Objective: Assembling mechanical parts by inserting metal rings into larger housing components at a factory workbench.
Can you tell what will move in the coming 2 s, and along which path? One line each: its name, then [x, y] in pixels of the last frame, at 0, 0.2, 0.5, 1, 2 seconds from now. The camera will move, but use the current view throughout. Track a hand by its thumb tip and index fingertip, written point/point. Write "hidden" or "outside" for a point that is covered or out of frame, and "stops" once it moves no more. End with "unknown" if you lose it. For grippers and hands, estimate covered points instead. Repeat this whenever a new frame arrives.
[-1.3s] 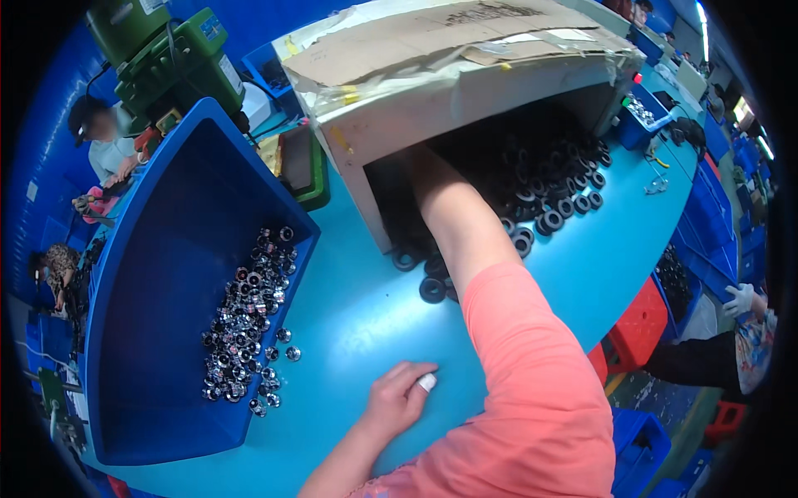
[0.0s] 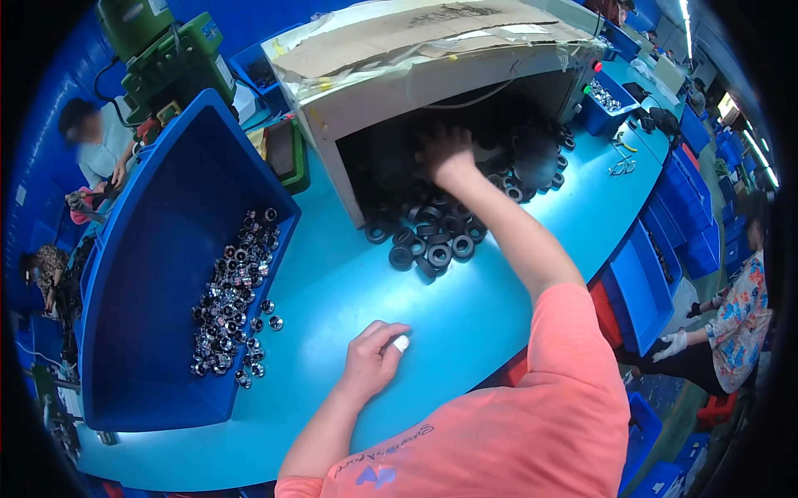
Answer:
black ring housing: hidden hidden hidden [384, 162] [284, 340]
left hand: [402, 342]/[406, 332] [402, 341]/[406, 331] [401, 343]/[404, 332] [401, 341]/[406, 331] [301, 348]/[275, 335]
right hand: [415, 157]/[416, 131] [356, 147]/[353, 128] [315, 113]/[315, 94] [377, 168]/[373, 153] [297, 335]/[290, 331]

